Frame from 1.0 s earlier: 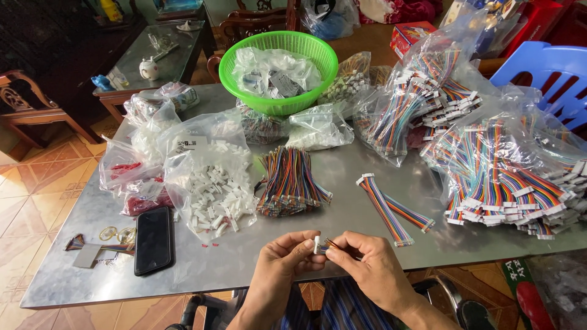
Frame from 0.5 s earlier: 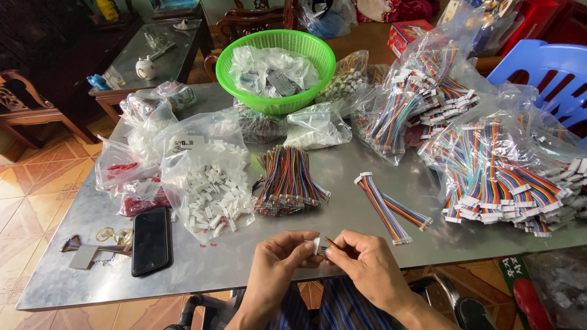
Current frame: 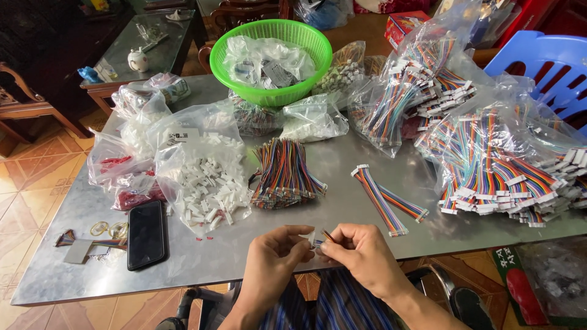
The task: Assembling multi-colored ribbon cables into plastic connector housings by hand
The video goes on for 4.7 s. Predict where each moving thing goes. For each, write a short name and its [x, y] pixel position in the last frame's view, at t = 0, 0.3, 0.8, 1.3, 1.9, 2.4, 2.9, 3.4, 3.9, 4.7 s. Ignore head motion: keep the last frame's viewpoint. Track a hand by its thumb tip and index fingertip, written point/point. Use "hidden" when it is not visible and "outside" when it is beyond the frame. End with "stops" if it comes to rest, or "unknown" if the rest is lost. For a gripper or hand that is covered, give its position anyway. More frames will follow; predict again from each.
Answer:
left hand: [309, 245]/[314, 233] [311, 245]/[315, 233] [309, 242]/[315, 231] [308, 240]/[316, 230] [309, 239]/[315, 228] [307, 236]/[311, 227] [303, 233]/[308, 223] [304, 233]/[308, 224] [303, 235]/[308, 224] [310, 241]/[311, 225]

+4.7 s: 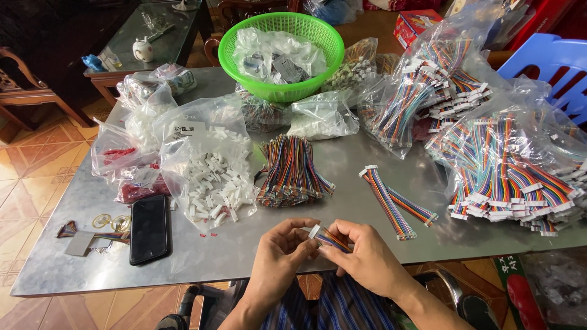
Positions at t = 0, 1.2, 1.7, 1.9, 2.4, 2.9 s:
left hand: [317, 242]/[317, 225] [312, 242]/[321, 224] [307, 235]/[316, 227] [308, 236]/[316, 233] [308, 236]/[315, 238] [310, 236]/[312, 240]
right hand: [320, 248]/[326, 252] [320, 245]/[333, 230] [319, 246]/[325, 227] [319, 242]/[326, 224] stops

